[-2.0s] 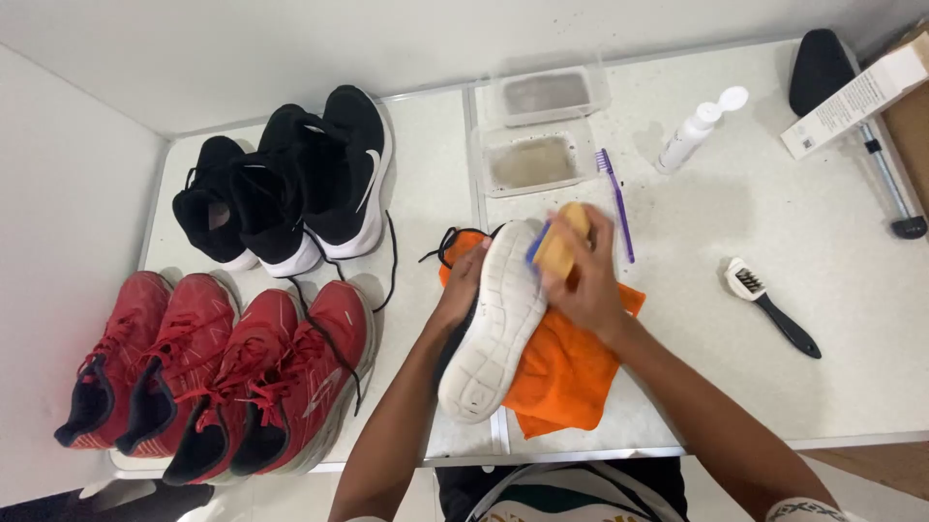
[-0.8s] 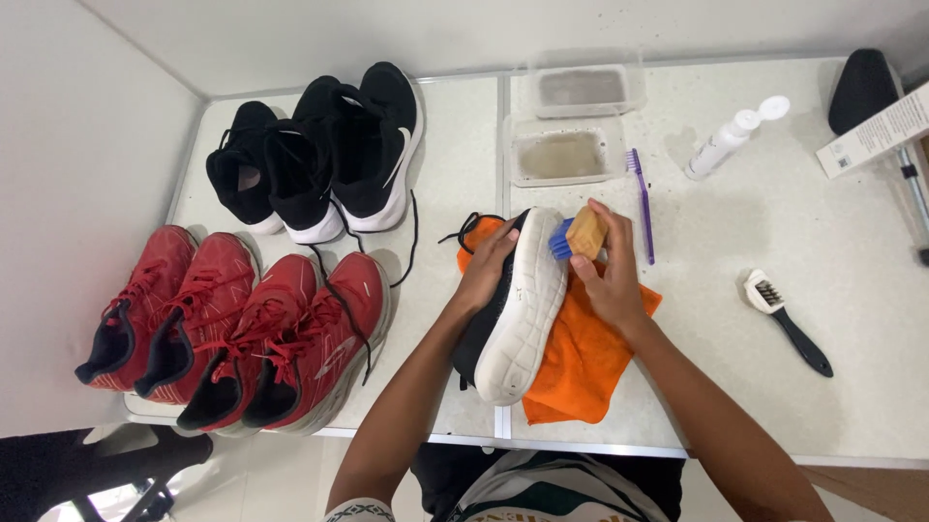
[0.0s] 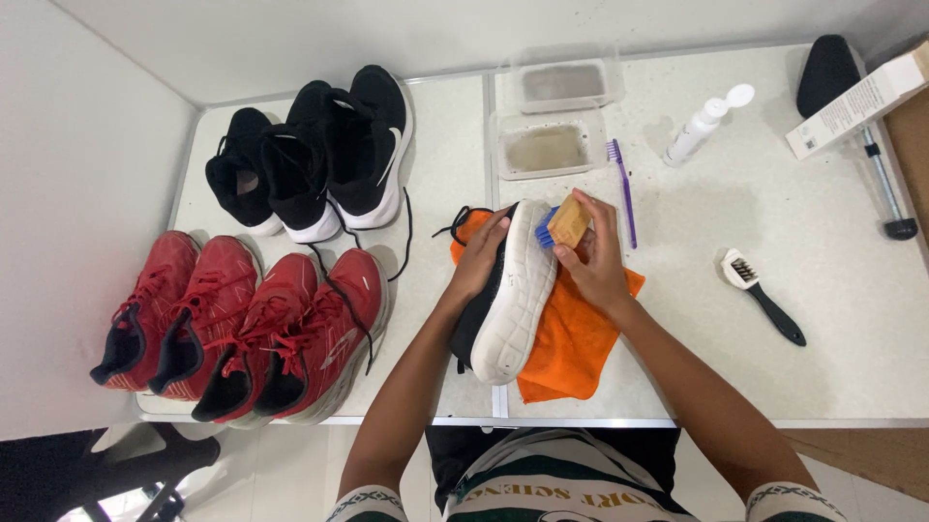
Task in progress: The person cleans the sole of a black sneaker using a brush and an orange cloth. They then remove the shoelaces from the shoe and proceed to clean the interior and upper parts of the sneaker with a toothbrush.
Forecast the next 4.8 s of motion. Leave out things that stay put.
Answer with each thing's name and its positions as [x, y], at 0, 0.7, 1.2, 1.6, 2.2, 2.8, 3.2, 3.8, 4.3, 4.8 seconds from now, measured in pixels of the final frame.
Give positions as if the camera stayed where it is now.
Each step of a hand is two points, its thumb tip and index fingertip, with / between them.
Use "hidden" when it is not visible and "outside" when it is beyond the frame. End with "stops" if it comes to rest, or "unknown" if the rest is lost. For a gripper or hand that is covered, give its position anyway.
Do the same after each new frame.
wooden brush with blue bristles: [563, 225] [571, 218] [569, 220] [576, 216] [571, 216] [570, 218] [566, 217] [563, 209] [549, 245] [542, 255]
right hand: [556, 244]/[579, 190] [561, 241]/[587, 186] [555, 247]/[585, 188] [567, 241]/[591, 185] [554, 237]/[583, 181] [567, 230]/[582, 188] [559, 237]/[578, 185] [555, 238]/[568, 185] [535, 283]/[547, 223] [530, 304]/[536, 235]

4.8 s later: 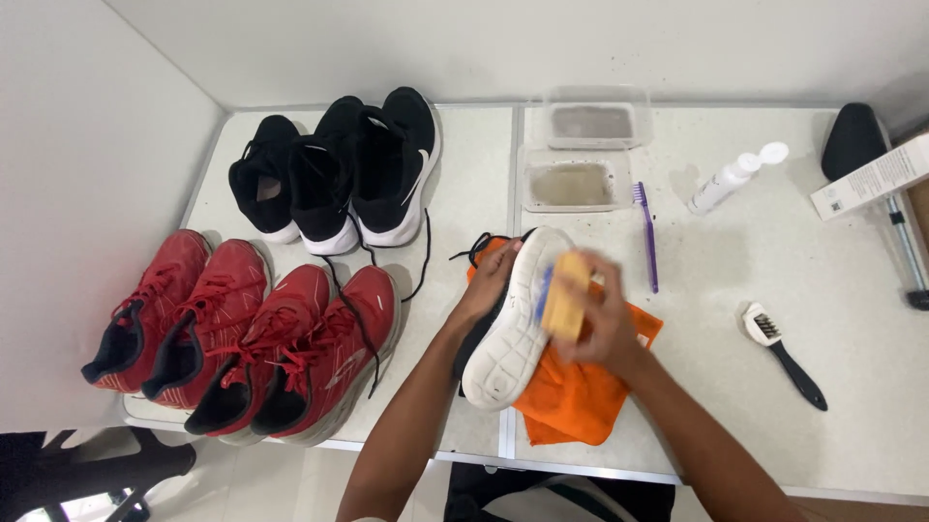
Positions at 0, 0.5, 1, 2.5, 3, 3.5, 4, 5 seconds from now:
wooden brush with blue bristles: [563, 294] [587, 264] [592, 268] [584, 279] [549, 310] [567, 286] [589, 263] [592, 257]
left hand: [518, 251]/[534, 247] [526, 248]/[542, 242] [527, 251]/[537, 235] [516, 250]/[533, 247] [528, 254]/[544, 247] [534, 258]/[553, 249] [536, 255]/[551, 248] [539, 260]/[545, 236]
right hand: [547, 344]/[558, 273] [572, 294]/[592, 238] [578, 284]/[600, 248] [561, 310]/[582, 249] [526, 355]/[539, 292] [544, 326]/[559, 269] [579, 277]/[599, 235] [593, 262]/[598, 236]

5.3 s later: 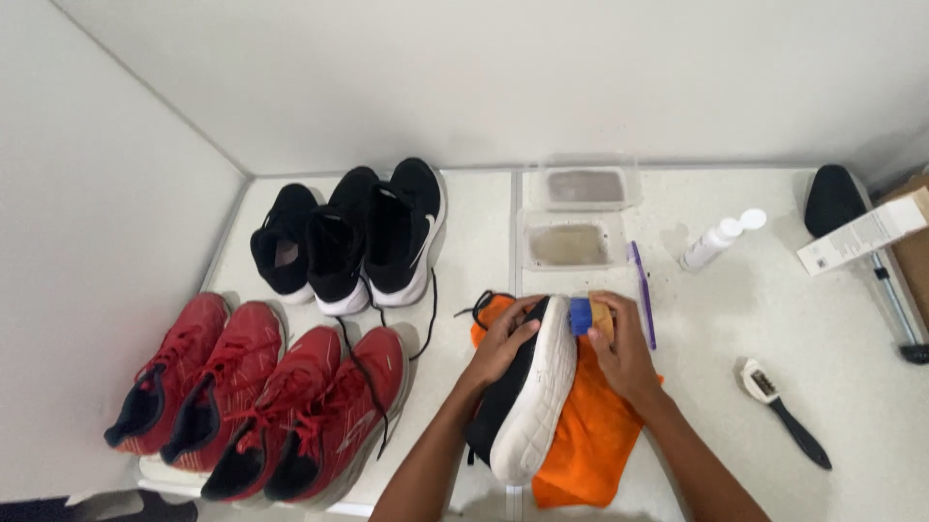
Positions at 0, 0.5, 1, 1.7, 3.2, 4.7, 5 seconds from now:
right hand: [592, 324]/[595, 296] [593, 325]/[598, 299] [584, 331]/[597, 296] [581, 338]/[596, 300] [588, 331]/[597, 297] [588, 343]/[596, 293] [595, 336]/[599, 290]

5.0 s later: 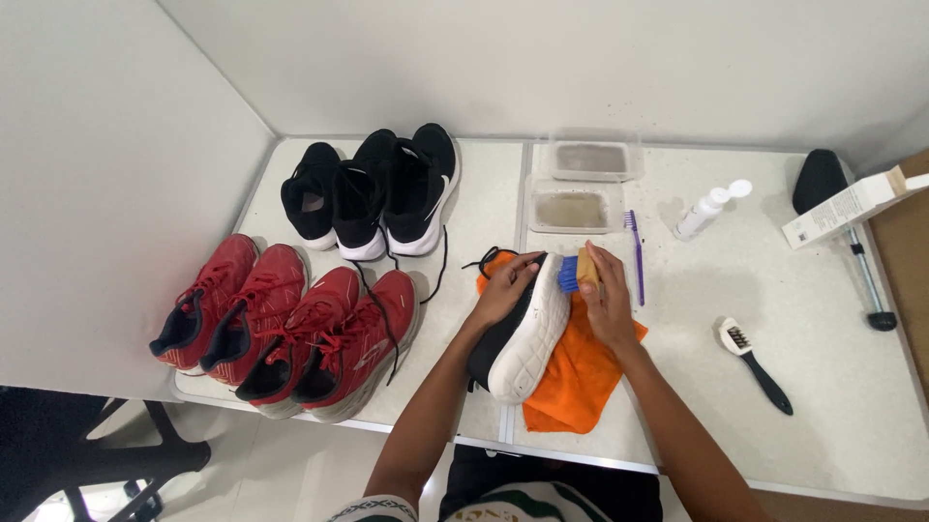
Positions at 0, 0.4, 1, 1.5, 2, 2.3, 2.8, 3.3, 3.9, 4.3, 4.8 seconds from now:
right hand: [585, 282]/[591, 245] [587, 280]/[592, 244] [581, 294]/[594, 259] stops

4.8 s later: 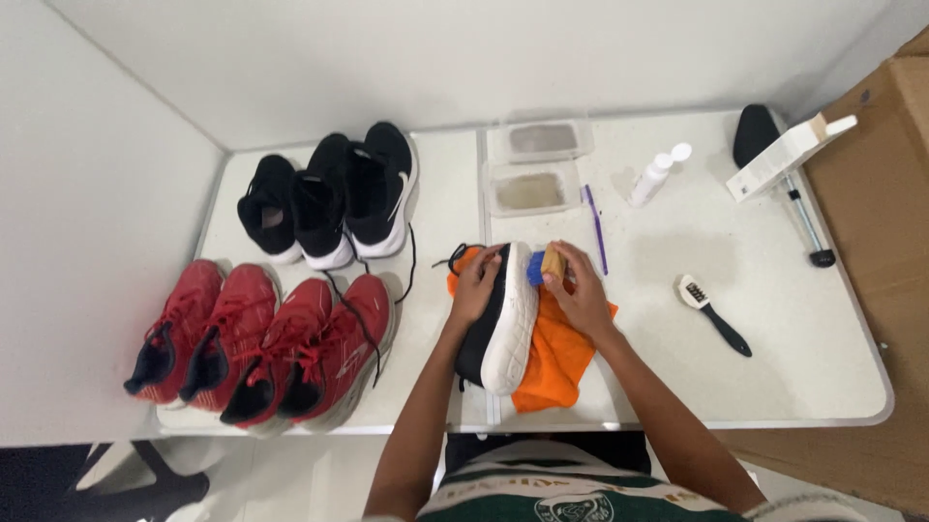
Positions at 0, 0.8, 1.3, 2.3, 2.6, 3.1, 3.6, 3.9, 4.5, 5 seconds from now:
wooden brush with blue bristles: [546, 265] [542, 270] [538, 260] [537, 270] [530, 280] [541, 269] [547, 254] [548, 247] stops
right hand: [543, 274]/[554, 245] [536, 282]/[548, 246] [532, 269]/[543, 238] [525, 292]/[539, 250] [511, 308]/[526, 259] [539, 281]/[544, 242] [547, 269]/[550, 228] [551, 261]/[550, 220] [542, 254]/[551, 217] [535, 265]/[548, 222]

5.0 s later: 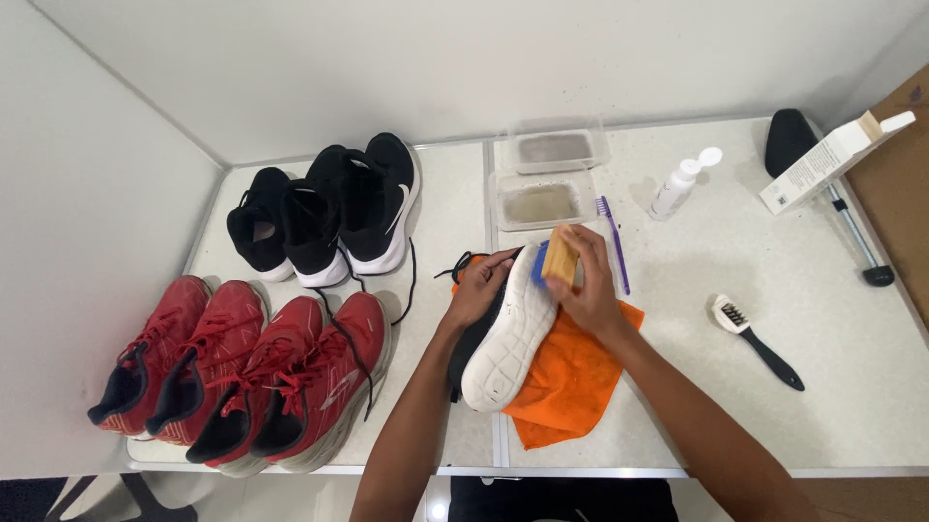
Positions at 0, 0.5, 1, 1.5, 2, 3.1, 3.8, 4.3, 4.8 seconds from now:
wooden brush with blue bristles: [556, 260] [546, 275] [538, 292] [536, 294] [543, 285] [555, 263] [539, 294] [553, 272] [557, 265]
right hand: [547, 281]/[562, 232] [532, 312]/[548, 249] [521, 336]/[535, 268] [521, 339]/[534, 270] [528, 323]/[542, 261] [546, 288]/[565, 240] [523, 340]/[538, 271] [538, 304]/[558, 250] [544, 284]/[563, 238]

